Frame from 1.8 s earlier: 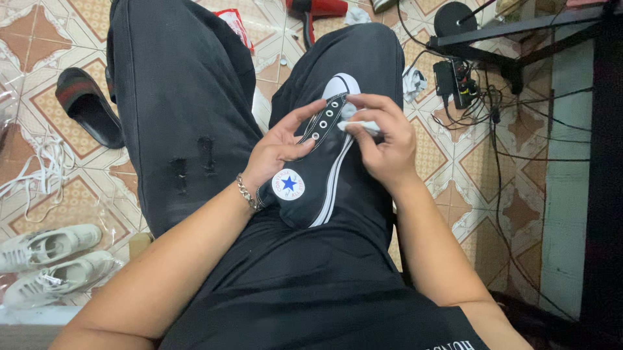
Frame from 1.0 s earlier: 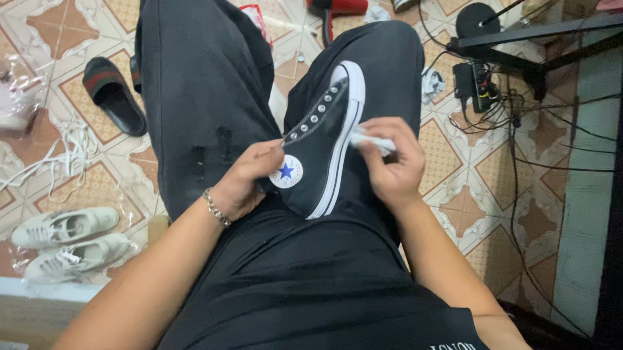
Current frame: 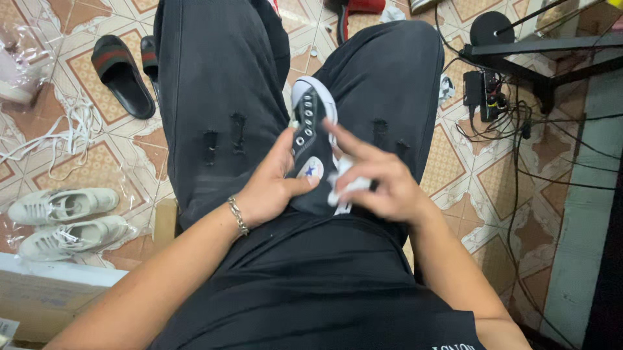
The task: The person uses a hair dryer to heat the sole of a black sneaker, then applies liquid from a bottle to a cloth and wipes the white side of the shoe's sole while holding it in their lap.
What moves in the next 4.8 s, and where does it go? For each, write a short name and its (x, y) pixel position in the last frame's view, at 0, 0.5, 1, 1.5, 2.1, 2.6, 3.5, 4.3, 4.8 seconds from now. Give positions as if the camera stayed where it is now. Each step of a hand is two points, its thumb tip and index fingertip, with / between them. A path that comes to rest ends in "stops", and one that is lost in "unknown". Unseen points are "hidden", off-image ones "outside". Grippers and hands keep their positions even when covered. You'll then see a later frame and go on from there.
black high-top sneaker: (313, 148) (314, 155) (307, 151) (310, 149) (305, 148) (308, 152) (362, 123) (318, 154) (314, 148)
crumpled white wipe: (348, 184) (348, 161) (338, 181) (338, 177) (331, 188) (339, 164) hidden (358, 138) (357, 129)
left hand: (321, 179)/(319, 125) (317, 172)/(315, 122) (314, 171)/(307, 126) (318, 174)/(298, 125) (317, 173)/(295, 122) (311, 173)/(291, 123) (361, 92)/(357, 98) (369, 113)/(363, 104) (361, 107)/(356, 106)
right hand: (331, 199)/(334, 191) (336, 165)/(336, 164) (320, 196)/(321, 186) (321, 185)/(320, 180) (314, 199)/(316, 192) (322, 168)/(324, 166) (414, 110)/(401, 100) (341, 143)/(345, 140) (342, 126)/(348, 129)

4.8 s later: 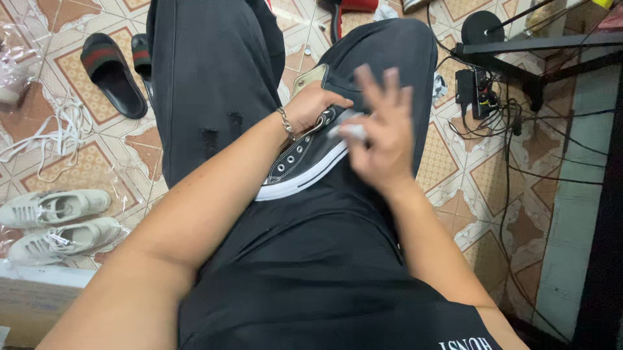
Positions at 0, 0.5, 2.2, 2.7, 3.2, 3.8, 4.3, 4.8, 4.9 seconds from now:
black high-top sneaker: (307, 148) (314, 150) outside stops
black high-top sneaker: hidden hidden (158, 1) outside outside (293, 122) (293, 120) (296, 126) (299, 124)
crumpled white wipe: (349, 128) (352, 134) hidden hidden (402, 65) (377, 103) (359, 99) (377, 112) (390, 106)
left hand: (353, 107)/(348, 106) (353, 103)/(333, 95) outside outside outside (323, 122)/(320, 95) (318, 114)/(323, 88) (325, 82)/(321, 111) (315, 73)/(310, 107)

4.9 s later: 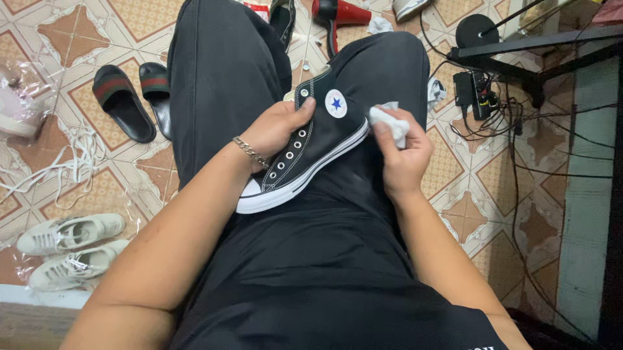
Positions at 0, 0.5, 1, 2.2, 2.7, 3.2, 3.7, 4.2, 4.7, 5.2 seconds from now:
black high-top sneaker: (308, 146) outside outside outside outside outside outside outside outside outside
crumpled white wipe: (391, 122) (432, 136) hidden hidden hidden hidden hidden hidden hidden hidden
red and black hair dryer: (337, 13) (337, 13) (337, 13) outside outside outside outside outside outside outside
left hand: (320, 99)/(317, 129) outside outside outside outside outside outside outside outside outside
right hand: (377, 122)/(384, 112) (425, 135)/(431, 131) (355, 63)/(356, 59) outside outside outside outside outside outside outside

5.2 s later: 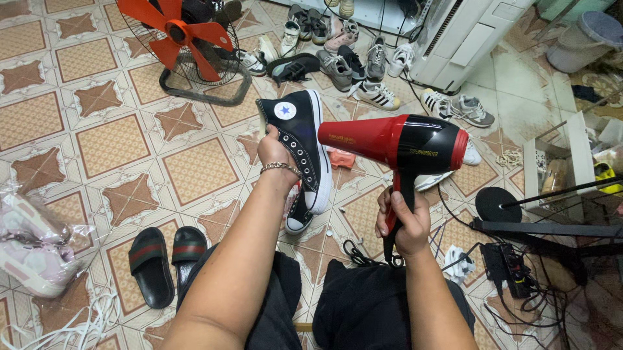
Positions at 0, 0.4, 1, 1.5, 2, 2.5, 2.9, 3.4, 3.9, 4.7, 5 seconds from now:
red and black hair dryer: (399, 144) (398, 144) (399, 143) (407, 142) (408, 142) (411, 143) (409, 140) (415, 141) (417, 141) stops
left hand: (270, 122)/(292, 126) (269, 122)/(294, 123) (270, 127)/(292, 127) (270, 124)/(293, 124) (271, 121)/(295, 121) (279, 116)/(296, 116) (284, 116)/(300, 118) (285, 114)/(301, 118) (277, 111)/(295, 115) stops
right hand: (395, 193)/(387, 203) (395, 192)/(386, 202) (398, 192)/(388, 201) (405, 190)/(392, 199) (406, 190)/(391, 199) (407, 190)/(392, 199) (405, 189)/(391, 198) (410, 189)/(394, 197) stops

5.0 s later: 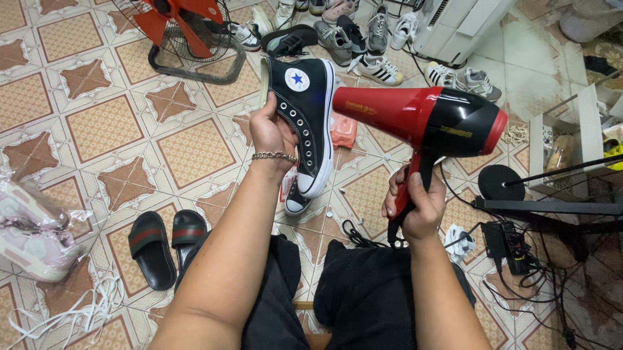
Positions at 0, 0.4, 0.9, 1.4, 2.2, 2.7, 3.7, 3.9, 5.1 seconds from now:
black high-top sneaker: (305, 118) (303, 119) (293, 115) (292, 115) (297, 117) (297, 118) (297, 118) (291, 116) (301, 116)
red and black hair dryer: (423, 121) (420, 123) (411, 126) (407, 126) (417, 123) (414, 123) (427, 121) (439, 119) (420, 122)
left hand: (273, 88)/(292, 90) (268, 88)/(287, 85) (256, 86)/(275, 79) (256, 84)/(277, 77) (270, 82)/(290, 90) (271, 83)/(286, 91) (267, 90)/(284, 95) (263, 91)/(279, 94) (269, 88)/(286, 94)
right hand: (416, 172)/(398, 181) (413, 175)/(397, 183) (407, 179)/(394, 188) (403, 181)/(391, 188) (411, 175)/(397, 183) (407, 176)/(394, 184) (421, 173)/(403, 181) (425, 171)/(407, 176) (415, 174)/(397, 179)

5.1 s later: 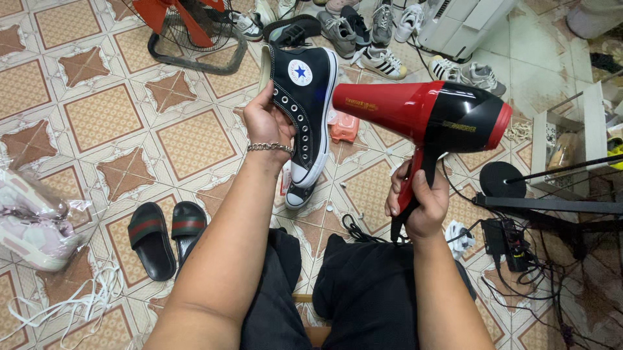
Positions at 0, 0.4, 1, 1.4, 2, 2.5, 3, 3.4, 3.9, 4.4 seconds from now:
black high-top sneaker: (304, 109) (303, 110) (298, 107) (296, 107) (295, 109) (301, 110) (297, 108) (299, 110) (300, 111) (289, 114)
left hand: (272, 79)/(289, 86) (271, 80)/(291, 85) (268, 80)/(285, 84) (266, 80)/(283, 85) (267, 81)/(283, 87) (269, 81)/(286, 86) (267, 81)/(283, 85) (269, 79)/(287, 86) (265, 77)/(282, 76) (263, 81)/(271, 78)
right hand: (420, 170)/(401, 174) (418, 172)/(398, 176) (436, 169)/(402, 172) (435, 169)/(405, 169) (426, 173)/(403, 164) (422, 173)/(405, 166) (411, 177)/(401, 169) stops

